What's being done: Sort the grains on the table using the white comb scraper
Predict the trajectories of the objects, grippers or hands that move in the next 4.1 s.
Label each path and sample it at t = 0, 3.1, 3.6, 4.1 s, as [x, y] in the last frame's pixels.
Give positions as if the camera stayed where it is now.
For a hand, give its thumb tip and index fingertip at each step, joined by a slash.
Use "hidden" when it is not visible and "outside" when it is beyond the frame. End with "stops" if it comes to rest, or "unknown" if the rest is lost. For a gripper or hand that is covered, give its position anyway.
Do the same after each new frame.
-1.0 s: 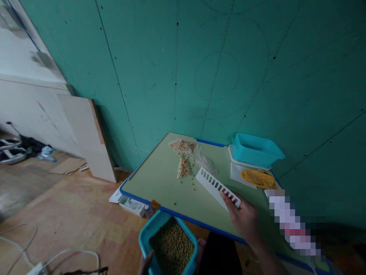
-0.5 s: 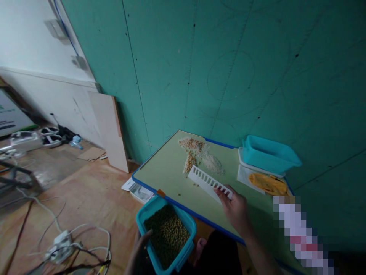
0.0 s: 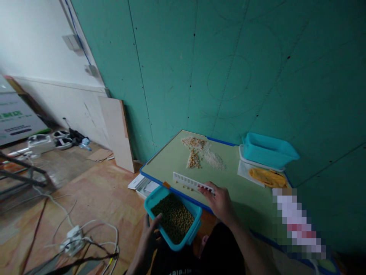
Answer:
white comb scraper: [193, 184] [194, 161] [191, 164] [189, 167]
right hand: [199, 186]/[197, 190] [197, 159]/[200, 159] [194, 162]/[197, 161] [192, 164]/[195, 163]

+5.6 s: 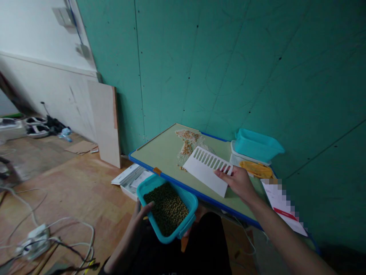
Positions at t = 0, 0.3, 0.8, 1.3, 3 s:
white comb scraper: [208, 170] [207, 171] [197, 168] [192, 169] [198, 152]
right hand: [214, 171]/[216, 175] [212, 172]/[216, 177] [202, 169]/[205, 172] [199, 169]/[202, 171] [204, 150]/[206, 151]

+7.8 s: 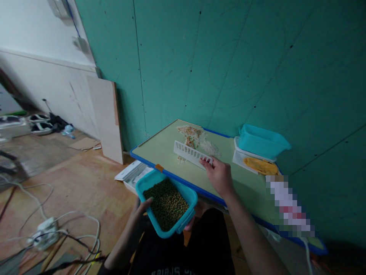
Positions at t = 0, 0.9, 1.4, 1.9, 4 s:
white comb scraper: [193, 155] [183, 160] [183, 171] [167, 161] [210, 147]
right hand: [202, 159]/[202, 164] [192, 164]/[192, 167] [194, 175]/[192, 179] [179, 172]/[174, 170] [215, 149]/[215, 151]

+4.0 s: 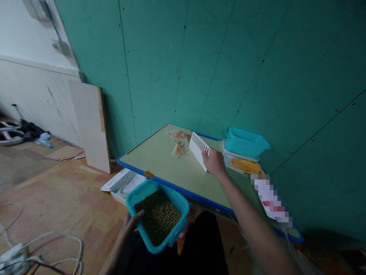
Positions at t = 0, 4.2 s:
white comb scraper: [200, 150] [181, 157]
right hand: [204, 152]/[204, 154] [188, 158]/[193, 161]

